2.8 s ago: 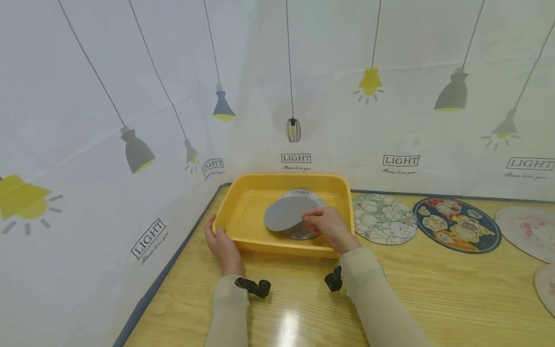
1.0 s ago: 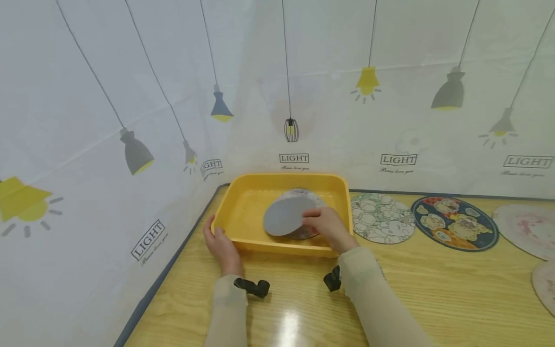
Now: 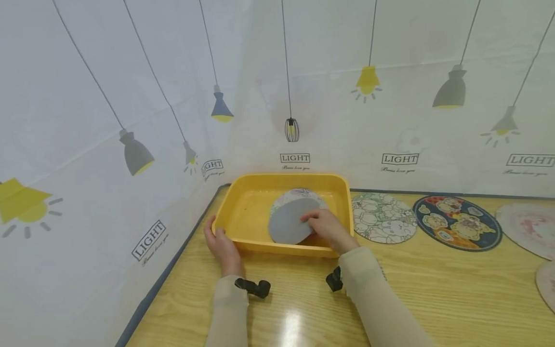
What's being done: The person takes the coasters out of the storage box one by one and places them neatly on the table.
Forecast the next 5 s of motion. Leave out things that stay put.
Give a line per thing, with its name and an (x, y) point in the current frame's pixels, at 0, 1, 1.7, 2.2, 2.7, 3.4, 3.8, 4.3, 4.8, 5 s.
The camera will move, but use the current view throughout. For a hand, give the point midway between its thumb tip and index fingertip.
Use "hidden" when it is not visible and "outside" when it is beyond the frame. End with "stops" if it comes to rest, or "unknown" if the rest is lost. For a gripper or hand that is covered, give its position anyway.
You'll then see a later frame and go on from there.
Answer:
plain gray round coaster: (293, 221) (296, 218) (295, 213) (296, 210) (298, 202) (302, 207) (312, 209) (318, 215) (332, 218) (340, 222)
right hand: (304, 218) (308, 210) (308, 207) (309, 205) (313, 198) (323, 198) (333, 202) (342, 208) (354, 212) (361, 215)

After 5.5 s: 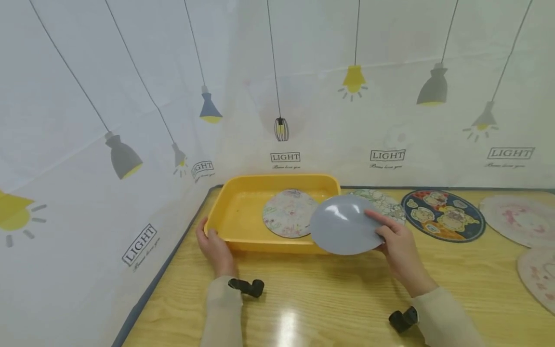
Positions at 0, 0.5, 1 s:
plain gray round coaster: (348, 225) (370, 237) (407, 246)
right hand: (366, 216) (387, 220) (420, 223)

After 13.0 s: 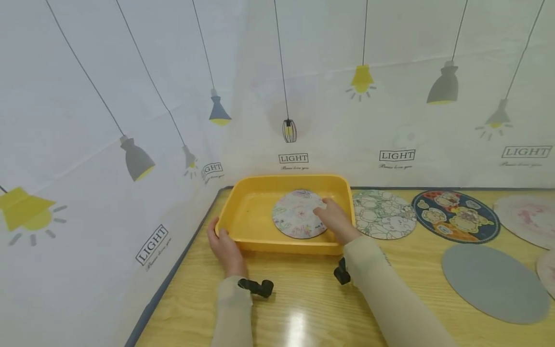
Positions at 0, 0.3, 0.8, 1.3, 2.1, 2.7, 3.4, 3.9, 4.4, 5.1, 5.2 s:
white round coaster with pastel floral drawing: (301, 214) (301, 215) (300, 214) (301, 214) (296, 219) (296, 218) (299, 199) (300, 190) (308, 194) (340, 209) (350, 216)
right hand: (319, 201) (316, 206) (316, 210) (317, 203) (309, 215) (315, 206) (318, 194) (322, 189) (333, 194) (367, 209) (377, 212)

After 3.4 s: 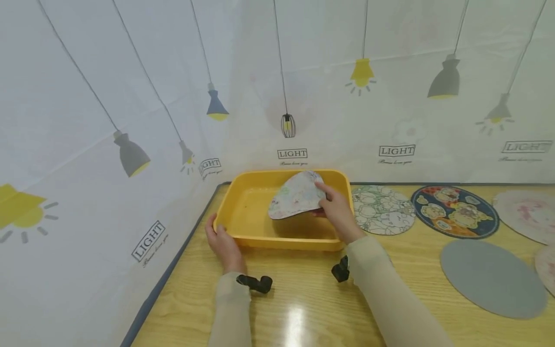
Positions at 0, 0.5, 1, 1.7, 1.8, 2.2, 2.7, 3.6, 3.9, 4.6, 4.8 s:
white round coaster with pastel floral drawing: (297, 196) (298, 186) (307, 190) (339, 206) (349, 213) (375, 230) (397, 259) (402, 276) stops
right hand: (316, 190) (321, 185) (332, 190) (366, 205) (376, 209) (398, 217) (414, 235) (415, 243) (414, 245) (421, 242) (423, 248)

